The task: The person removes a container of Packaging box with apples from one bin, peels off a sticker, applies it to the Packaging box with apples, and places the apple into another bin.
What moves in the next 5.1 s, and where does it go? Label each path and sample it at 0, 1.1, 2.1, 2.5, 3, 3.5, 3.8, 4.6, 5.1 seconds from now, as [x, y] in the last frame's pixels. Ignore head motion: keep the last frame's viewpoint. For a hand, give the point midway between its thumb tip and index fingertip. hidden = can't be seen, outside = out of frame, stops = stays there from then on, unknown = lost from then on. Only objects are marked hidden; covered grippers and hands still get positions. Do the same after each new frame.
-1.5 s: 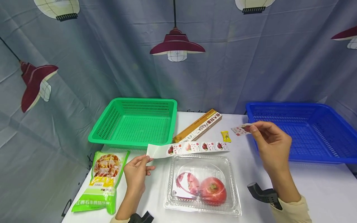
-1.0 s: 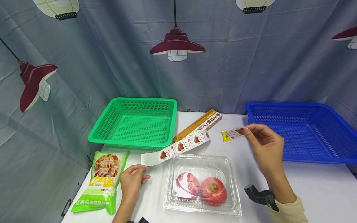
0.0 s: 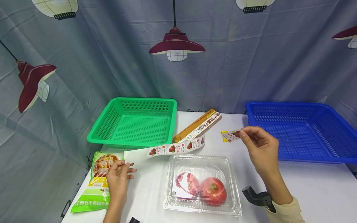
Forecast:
long white sticker strip: [165, 151] [131, 158] [147, 170] [156, 169] [141, 180] stops
fruit label sticker: [232, 136] [229, 140] [220, 146] [214, 151] [207, 159] [203, 169] [202, 172] [201, 178] [201, 179]
left hand: [129, 163] [105, 138] [148, 180] [149, 177] [167, 171] [171, 171] stops
right hand: [245, 133] [242, 136] [231, 142] [222, 148] [212, 154] [207, 160] [205, 164] [203, 169] [202, 171]

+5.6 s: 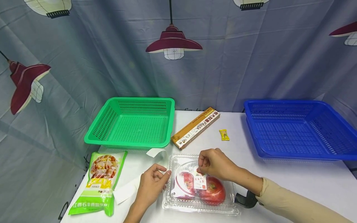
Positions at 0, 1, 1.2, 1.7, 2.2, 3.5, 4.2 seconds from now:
right hand: [203, 171] [201, 174] [202, 179] [206, 178] [207, 178] [272, 159] [289, 158]

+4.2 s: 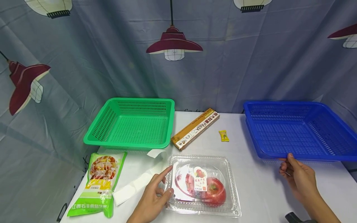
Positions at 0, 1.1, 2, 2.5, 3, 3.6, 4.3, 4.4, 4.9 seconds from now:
clear plastic box with apples: [202, 185] [215, 176] [238, 153] [256, 142] [278, 131] [302, 125] [305, 123] [304, 122] hidden
fruit label sticker: [200, 179] [212, 169] [234, 145] [253, 134] [274, 124] [301, 115] [306, 115] [303, 115] hidden
left hand: [176, 179] [185, 169] [205, 144] [222, 132] [243, 121] [271, 111] [281, 111] [281, 112] unknown

